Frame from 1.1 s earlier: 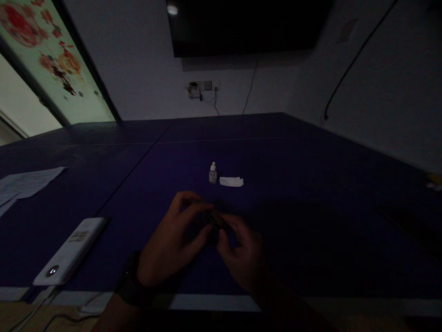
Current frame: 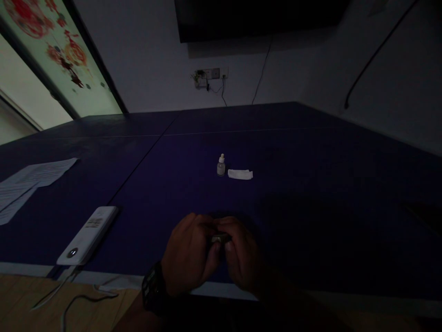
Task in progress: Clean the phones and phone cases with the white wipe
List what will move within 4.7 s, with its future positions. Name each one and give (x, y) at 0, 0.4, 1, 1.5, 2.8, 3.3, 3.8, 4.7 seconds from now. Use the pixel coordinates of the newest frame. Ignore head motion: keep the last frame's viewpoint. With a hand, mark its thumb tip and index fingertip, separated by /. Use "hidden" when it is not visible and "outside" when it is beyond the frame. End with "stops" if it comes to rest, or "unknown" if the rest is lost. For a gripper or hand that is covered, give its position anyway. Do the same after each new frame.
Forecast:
blue smartphone: (220, 238) (220, 238) (222, 236) (223, 225) (219, 241) (218, 244) (221, 243) (223, 241)
patterned phone case with white interior: (219, 238) (218, 238) (219, 238) (221, 223) (217, 241) stops
left hand: (214, 240)/(219, 238) (218, 240)/(218, 238) (223, 237)/(218, 242) (220, 214)/(217, 225) (217, 225)/(215, 225) (213, 227)/(212, 229) (213, 223)/(218, 223) (214, 221)/(222, 218)
right hand: (225, 244)/(212, 234) (227, 246)/(216, 234) (231, 239)/(216, 237) (222, 233)/(227, 214) (213, 260)/(218, 222) (213, 260)/(216, 223) (217, 259)/(217, 227) (208, 257)/(218, 227)

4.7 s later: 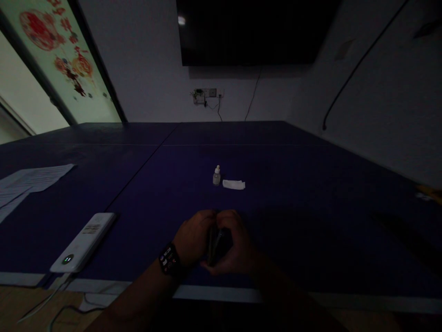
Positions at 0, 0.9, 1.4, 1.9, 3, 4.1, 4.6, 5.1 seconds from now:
blue smartphone: (218, 245) (214, 238) (215, 236) (217, 233) (220, 226) (241, 222) (241, 219) (236, 217)
patterned phone case with white interior: (211, 245) (206, 239) (207, 238) (212, 237) (195, 224) (203, 220) (206, 217) (207, 218)
left hand: (210, 227)/(217, 224) (205, 219)/(212, 218) (199, 229)/(213, 215) (212, 218)/(215, 220) (187, 200)/(190, 216) (203, 191)/(198, 196) (203, 194)/(200, 199) (199, 200)/(198, 204)
right hand: (204, 261)/(215, 230) (193, 258)/(209, 230) (198, 257)/(210, 226) (202, 256)/(210, 221) (201, 257)/(218, 220) (244, 184)/(238, 193) (237, 192)/(232, 201) (233, 194)/(234, 200)

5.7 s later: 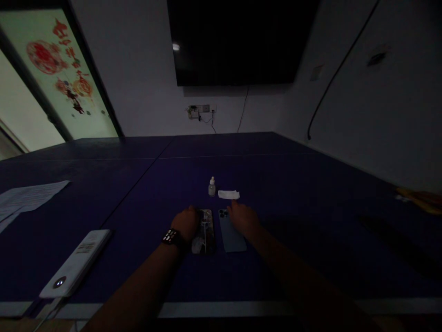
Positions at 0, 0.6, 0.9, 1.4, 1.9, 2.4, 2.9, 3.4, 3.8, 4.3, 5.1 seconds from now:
patterned phone case with white interior: (203, 231) (203, 231) (203, 231) (203, 231) (203, 231) (205, 223) (196, 220) (195, 221) (199, 226) (203, 236) (205, 236)
left hand: (195, 214)/(194, 216) (173, 204)/(171, 210) (171, 205)/(168, 209) (172, 204)/(170, 208) (184, 204)/(179, 210) (215, 223)/(201, 217) (187, 199)/(195, 193) (183, 198)/(202, 205) (192, 202)/(202, 209) (196, 213)/(197, 219) (192, 205)/(192, 197)
right hand: (228, 209)/(231, 209) (245, 203)/(243, 206) (244, 200)/(242, 205) (245, 197)/(242, 198) (243, 198)/(240, 199) (241, 200)/(237, 201) (240, 201)/(237, 202) stops

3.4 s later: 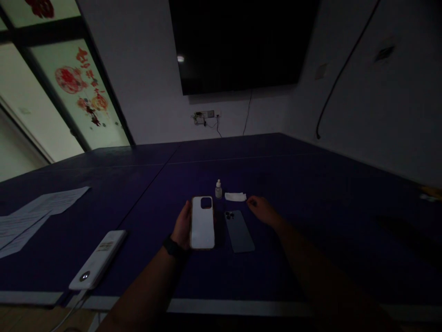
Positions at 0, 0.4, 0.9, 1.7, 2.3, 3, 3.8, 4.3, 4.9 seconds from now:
patterned phone case with white interior: (202, 222) (207, 227) (211, 237) stops
white wipe: (235, 196) (235, 196) (235, 196) (235, 196) (234, 197) (240, 190) (242, 189) (242, 192) (236, 192)
left hand: (191, 200)/(209, 207) (199, 204)/(210, 211) (204, 215)/(204, 221) (200, 207)/(199, 200) (198, 210)/(200, 201) (196, 210)/(199, 203) (194, 210)/(198, 203) stops
right hand: (248, 204)/(245, 205) (247, 205)/(245, 206) (247, 206)/(245, 207) (248, 207)/(245, 206) (238, 201)/(232, 198) (244, 191)/(242, 192) (243, 187)/(242, 185) (242, 202)/(240, 196) (238, 189)/(238, 192)

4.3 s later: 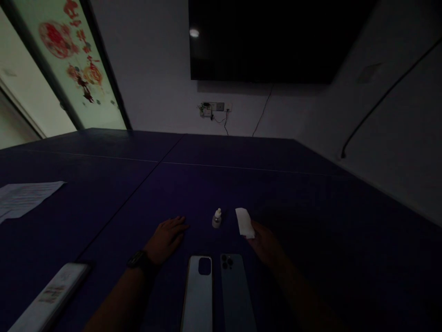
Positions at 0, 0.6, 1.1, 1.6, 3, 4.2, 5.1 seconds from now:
white wipe: (244, 222) (237, 222) (237, 215) (238, 214) (232, 216) stops
white dropper cap: (218, 213) (218, 213) (218, 213) (218, 211) (224, 200) (222, 202) (216, 203)
left hand: (180, 235)/(188, 226) (179, 233)/(186, 225) (185, 222)/(190, 218) (222, 216)/(222, 210) (225, 200)/(223, 201) (222, 201)/(220, 202) (219, 201)/(216, 201)
right hand: (243, 236)/(240, 226) (241, 219)/(239, 221) (241, 213)/(240, 215) (241, 213)/(238, 213) (236, 215)/(236, 215) stops

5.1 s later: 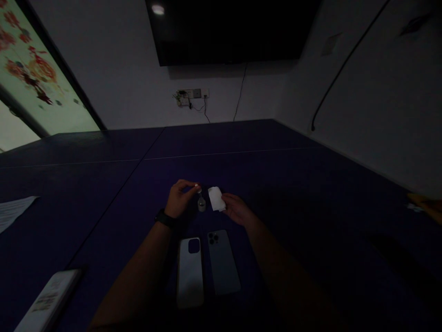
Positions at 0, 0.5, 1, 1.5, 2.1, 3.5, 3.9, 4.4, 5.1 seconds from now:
white wipe: (217, 198) (216, 199) (217, 198) (218, 199) (230, 190) (188, 249) (187, 256) (187, 283) (187, 246)
white dropper cap: (198, 189) (200, 197) stops
left hand: (200, 186)/(199, 188) (205, 198)/(204, 198) (186, 200)/(189, 199) (184, 228)/(188, 233) (189, 238)/(187, 240) (189, 236)/(181, 238) stops
right hand: (220, 197)/(222, 197) (220, 197)/(221, 197) (220, 196)/(220, 196) (222, 197)/(223, 198) (233, 192)/(235, 189) (194, 265)/(189, 266) (192, 274)/(186, 273) (192, 293)/(189, 296) (190, 261)/(189, 263)

